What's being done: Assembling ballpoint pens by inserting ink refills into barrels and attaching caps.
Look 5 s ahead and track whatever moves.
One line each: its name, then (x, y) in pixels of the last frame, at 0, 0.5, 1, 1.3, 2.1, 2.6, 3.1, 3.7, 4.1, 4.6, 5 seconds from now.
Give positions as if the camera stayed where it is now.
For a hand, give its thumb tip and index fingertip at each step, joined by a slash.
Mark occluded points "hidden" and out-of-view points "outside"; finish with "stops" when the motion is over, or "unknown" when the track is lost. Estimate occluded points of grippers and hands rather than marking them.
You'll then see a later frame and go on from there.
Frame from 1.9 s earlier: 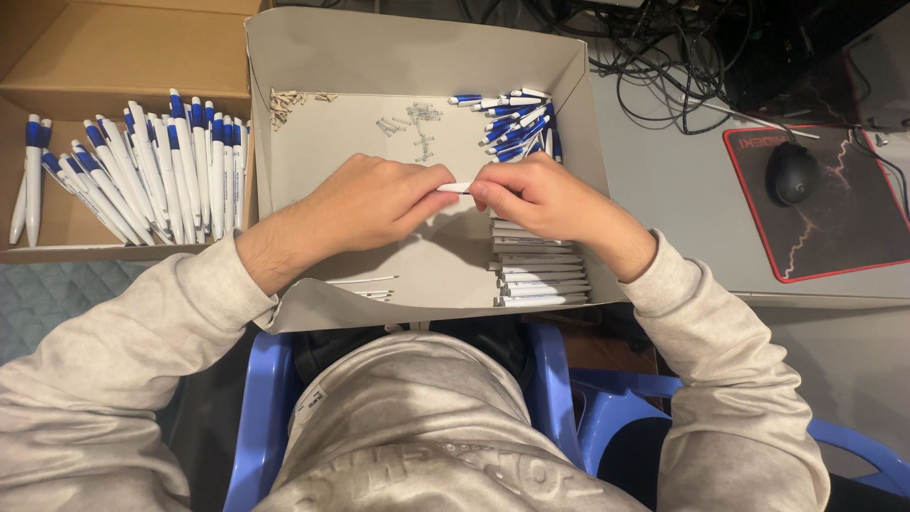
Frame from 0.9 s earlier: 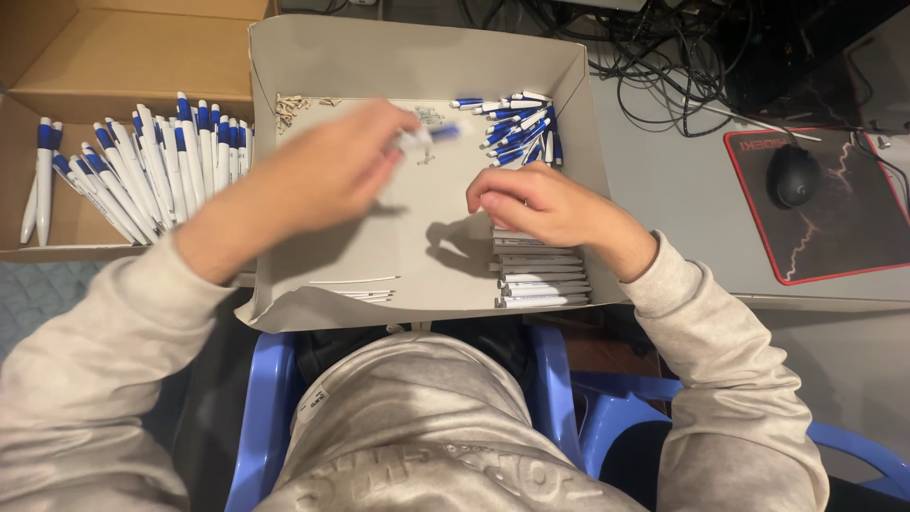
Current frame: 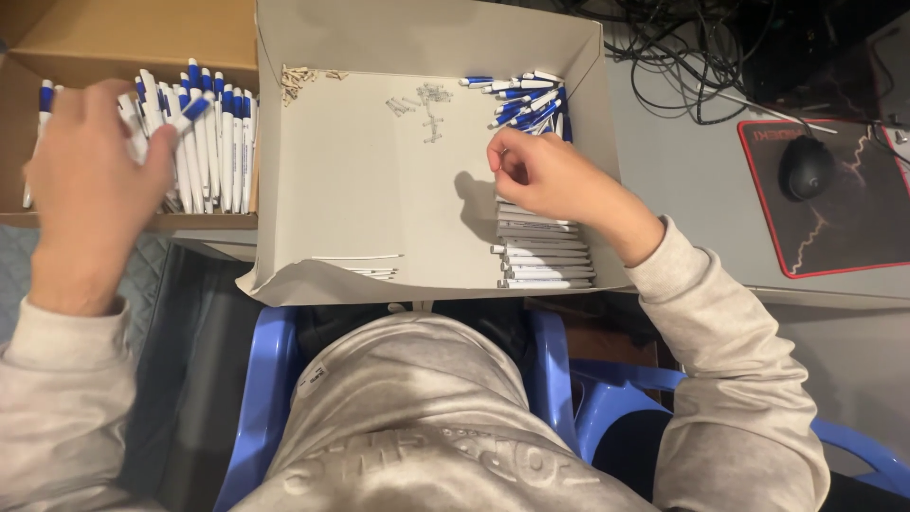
white ballpoint pen with blue cap: (159, 139) (138, 147) (72, 90) (121, 129) hidden hidden hidden hidden hidden hidden hidden
thin white ink refill: hidden hidden hidden hidden hidden (364, 255) (408, 171) (433, 159) (401, 163) (380, 145) (384, 155)
left hand: (164, 132)/(124, 94) (161, 169)/(156, 147) (72, 85)/(65, 78) (135, 120)/(103, 101) (329, 389)/(325, 369) (326, 411)/(327, 365) (351, 368)/(342, 341) (364, 241)/(346, 242) (379, 158)/(375, 165) (380, 151)/(363, 174) (374, 161)/(374, 176)
right hand: (501, 177)/(501, 176) (502, 181)/(494, 178) (502, 181)/(490, 179) (503, 188)/(489, 190) (402, 268)/(396, 250) (404, 259)/(397, 250) (458, 180)/(457, 179) (467, 147)/(469, 151) (430, 145)/(438, 151) (440, 140)/(427, 136) (454, 160)/(445, 153)

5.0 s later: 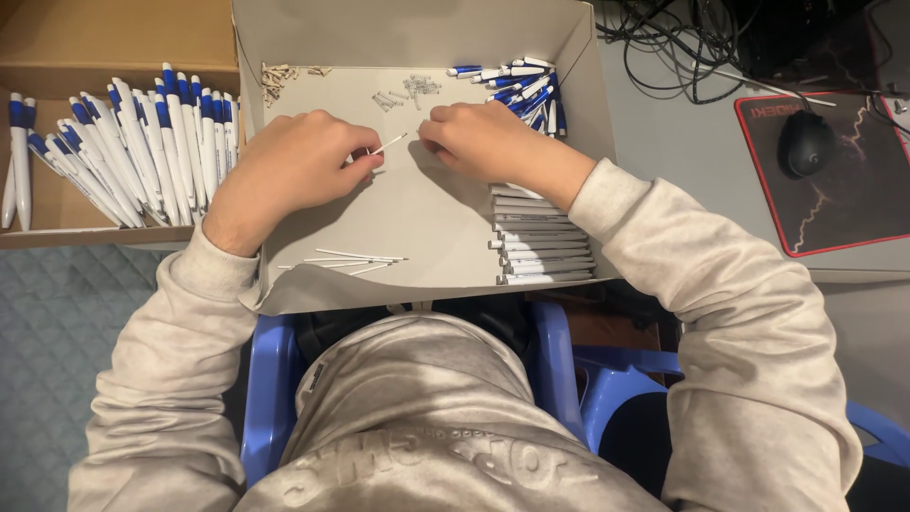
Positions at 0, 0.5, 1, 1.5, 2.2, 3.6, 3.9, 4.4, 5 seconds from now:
thin white ink refill: (373, 154) (373, 155) (375, 155) (377, 158) (376, 161) (356, 100) (378, 115) (375, 136) (390, 124)
small metal spring: hidden hidden hidden hidden hidden hidden (413, 121) (446, 147) (464, 126)
left hand: (362, 160)/(364, 176) (373, 158)/(361, 173) (374, 161)/(362, 173) (376, 164)/(352, 180) (377, 164)/(349, 181) (360, 121)/(369, 122) (403, 149)/(371, 149) (393, 160)/(385, 166) (398, 132)/(381, 138)
right hand: (446, 153)/(436, 147) (434, 121)/(432, 114) (444, 118)/(422, 111) (443, 119)/(423, 112) (439, 118)/(419, 107) (431, 113)/(413, 90) (422, 134)/(402, 109) (451, 145)/(436, 115) (469, 125)/(466, 106)

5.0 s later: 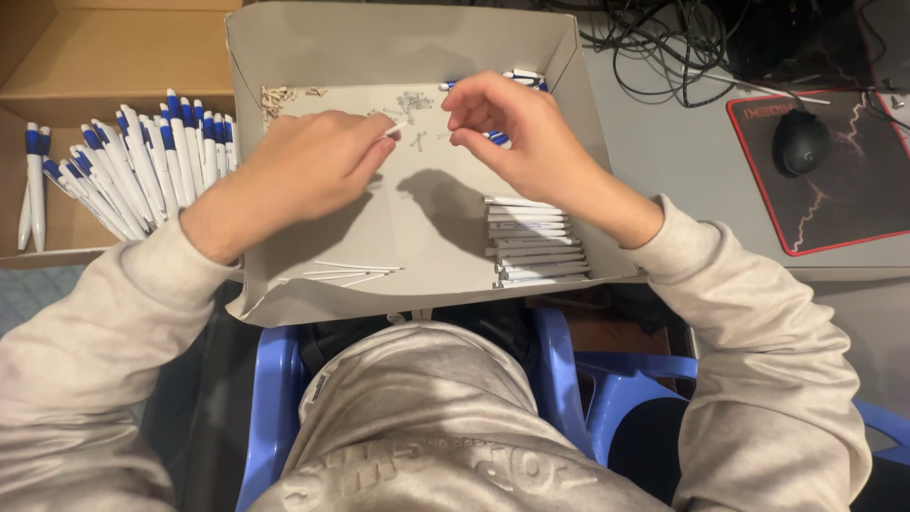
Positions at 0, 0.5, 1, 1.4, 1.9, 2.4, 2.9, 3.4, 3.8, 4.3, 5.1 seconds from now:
thin white ink refill: (381, 137) (403, 158) (400, 161) (401, 162) (393, 170) (361, 161) (360, 176) (362, 177) (377, 174) (405, 179) (421, 187)
small metal spring: (449, 135) (437, 142) (433, 148) (426, 153) (422, 161) (398, 154) (393, 171) (396, 174) (410, 171) (441, 180) hidden
white pen barrel: (522, 202) (522, 202) (522, 202) (522, 202) (522, 202) (522, 202) (519, 203) (517, 205) (476, 167) (478, 184) (472, 185)
left hand: (388, 143)/(374, 150) (400, 165)/(378, 178) (398, 168)/(376, 181) (398, 169)/(377, 183) (406, 173)/(397, 177) (380, 163)/(371, 161) (372, 182)/(363, 176) (374, 183)/(368, 174) (387, 180)/(385, 171) (407, 185)/(408, 177) (425, 190)/(427, 180)
right hand: (455, 134)/(450, 116) (451, 139)/(447, 121) (448, 144)/(442, 127) (440, 149)/(433, 133) (434, 157)/(422, 137) (483, 158)/(474, 157) (493, 205)/(490, 203) (494, 201)/(489, 199) (457, 168)/(442, 163) (452, 189)/(442, 186) (451, 194)/(446, 193)

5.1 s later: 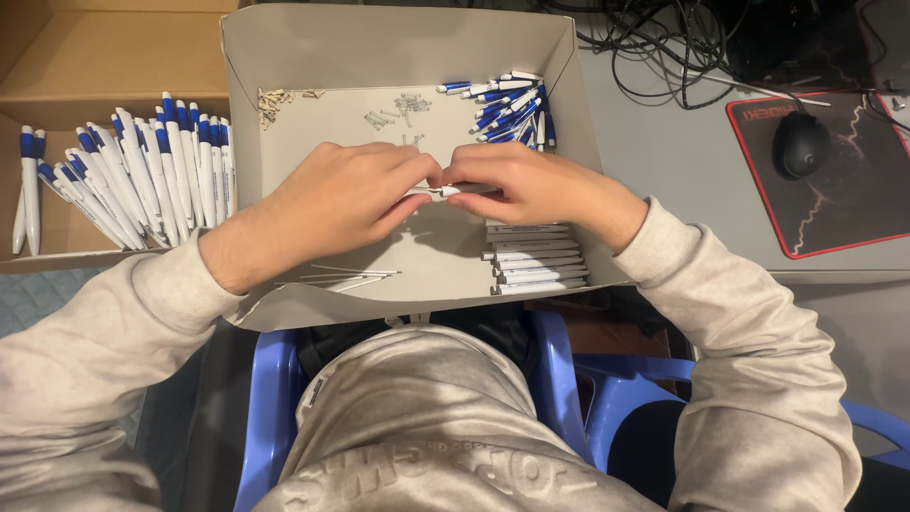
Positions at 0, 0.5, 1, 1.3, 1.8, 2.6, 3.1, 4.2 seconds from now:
white pen barrel: (469, 189) (470, 183) (463, 171) (460, 168) (455, 195) stops
left hand: (422, 194)/(424, 184) (415, 185)/(432, 168) (428, 171)/(423, 133) (351, 128)/(343, 128) (316, 263)/(308, 246) (253, 92)/(265, 98) (256, 97)/(265, 107) (260, 92)/(271, 99)
right hand: (449, 198)/(444, 196) (453, 186)/(449, 185) (457, 178)/(450, 167) (455, 174)/(455, 161) (453, 194)/(452, 186) (455, 196)/(451, 197) stops

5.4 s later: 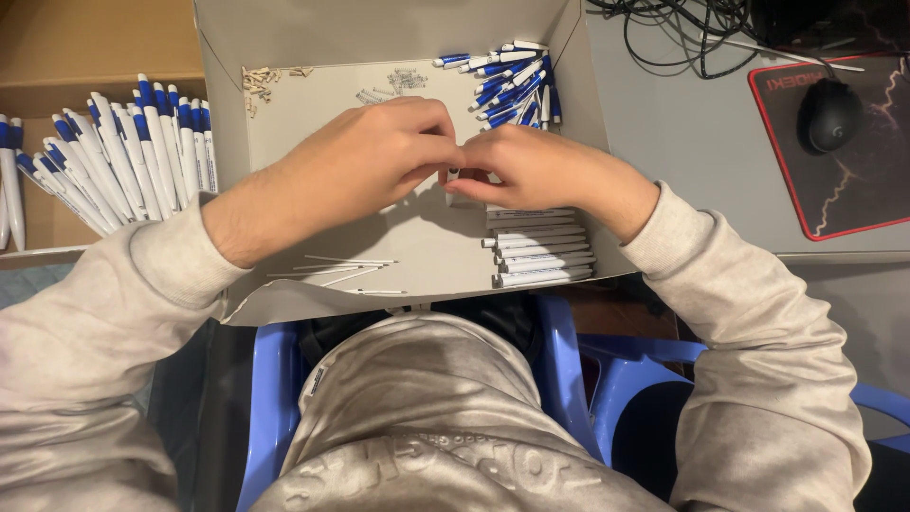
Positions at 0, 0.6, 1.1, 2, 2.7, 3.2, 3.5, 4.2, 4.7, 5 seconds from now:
white pen barrel: (452, 186) (451, 188) (452, 191) (446, 185) (446, 186) (448, 186) (445, 182) (416, 177) stops
small beige pen clicker insert: (452, 168) (451, 173) hidden hidden hidden (463, 171) (457, 172) (429, 155) (432, 157) hidden
blue and white pen cap: hidden hidden hidden hidden (507, 144) (485, 169) (483, 163) (460, 132) (446, 138) (441, 148)
left hand: (438, 168)/(459, 166) (411, 170)/(441, 173) (429, 174)/(437, 174) (445, 174)/(448, 186) (445, 173)/(448, 186) (447, 172)/(455, 172) (449, 180)/(451, 170) (425, 169)/(411, 141) (428, 173)/(424, 133) (431, 176)/(424, 131)
right hand: (455, 189)/(455, 185) (451, 193)/(453, 191) (451, 195)/(470, 195) (511, 146)/(485, 146) (517, 156)/(503, 133) (496, 179)/(481, 176) (487, 176)/(476, 170) (479, 109)/(461, 112) (464, 122)/(448, 121) (454, 142)/(440, 136)

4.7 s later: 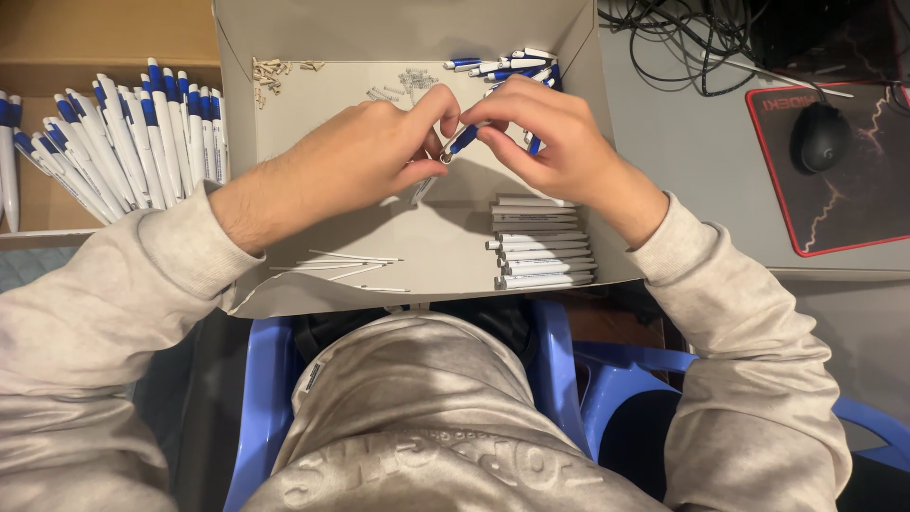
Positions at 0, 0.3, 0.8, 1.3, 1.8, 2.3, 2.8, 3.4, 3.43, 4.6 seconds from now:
white pen barrel: (429, 178) (430, 181) (429, 154) (426, 202) (420, 214) (413, 214) (419, 210) (423, 203) (424, 202) (414, 201)
blue and white pen cap: (464, 139) (457, 149) (467, 124) (487, 197) (473, 209) (466, 207) (468, 202) (475, 197) (476, 198) (468, 193)
left hand: (440, 173)/(439, 133) (443, 177)/(439, 131) (431, 164)/(428, 157) (402, 213)/(434, 183) (430, 232)/(436, 205) (425, 217)/(431, 207) (422, 212)/(432, 204) (420, 209)/(444, 188) (421, 208)/(445, 187) (425, 207)/(434, 196)
right hand: (482, 125)/(467, 123) (470, 144)/(457, 137) (485, 118)/(472, 107) (505, 209)/(489, 182) (494, 205)/(474, 205) (485, 207)/(471, 181) (496, 205)/(483, 194) (502, 196)/(490, 200) (501, 195)/(490, 202) (495, 202)/(484, 184)

